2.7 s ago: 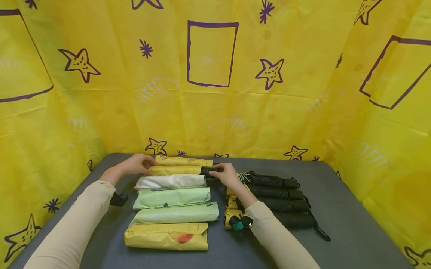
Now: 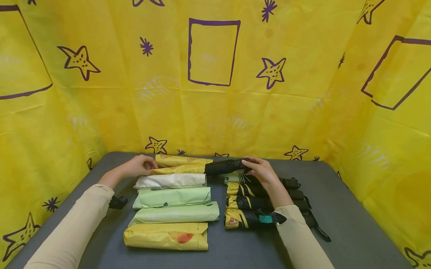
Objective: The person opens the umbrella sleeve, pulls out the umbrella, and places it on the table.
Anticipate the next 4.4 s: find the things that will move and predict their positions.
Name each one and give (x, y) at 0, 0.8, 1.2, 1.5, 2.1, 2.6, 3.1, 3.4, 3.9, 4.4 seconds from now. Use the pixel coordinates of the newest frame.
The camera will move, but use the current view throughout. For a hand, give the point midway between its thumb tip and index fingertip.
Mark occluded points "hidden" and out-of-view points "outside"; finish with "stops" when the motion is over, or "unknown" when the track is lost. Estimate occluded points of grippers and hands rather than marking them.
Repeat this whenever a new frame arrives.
black and green folded umbrella: (220, 167) (230, 165) (237, 162) (242, 162) (253, 159) (258, 164) (258, 163) (258, 165) (260, 168) (260, 170)
right hand: (241, 159) (256, 155) (263, 153) (271, 150) (287, 149) (288, 153) (286, 153) (286, 156) (285, 166) (285, 171)

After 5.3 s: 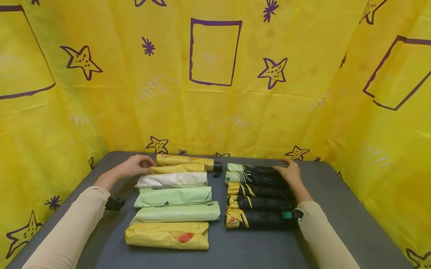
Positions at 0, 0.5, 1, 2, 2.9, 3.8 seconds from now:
left hand: (150, 170) (150, 160) (153, 156) (159, 157) (159, 158) (156, 161)
right hand: (277, 164) (255, 158) (236, 158) (214, 161) (212, 166) (213, 165)

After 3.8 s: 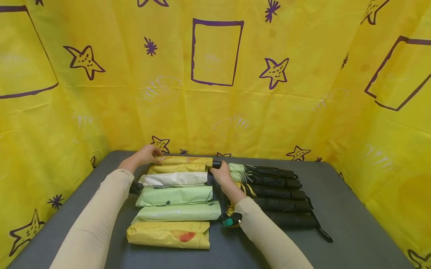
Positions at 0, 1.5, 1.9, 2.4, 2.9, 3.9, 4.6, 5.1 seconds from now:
black and green folded umbrella: (217, 164) (215, 162) (216, 162) (219, 162) (219, 162) (219, 162) (221, 161) (224, 159)
right hand: (214, 165) (216, 160) (217, 160) (220, 160) (221, 159) (229, 158) (237, 156) (242, 154)

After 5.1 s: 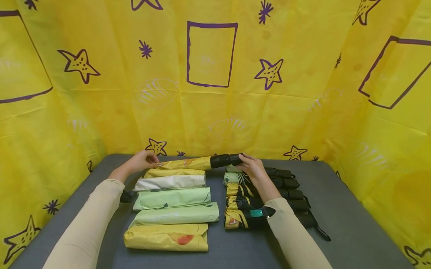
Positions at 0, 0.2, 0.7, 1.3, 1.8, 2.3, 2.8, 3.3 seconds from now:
black and green folded umbrella: (222, 161) (221, 161) (224, 160) (239, 157) (250, 157) (253, 159) stops
right hand: (240, 155) (242, 154) (251, 153) (268, 149) (279, 150) (284, 153) (283, 153) (282, 160)

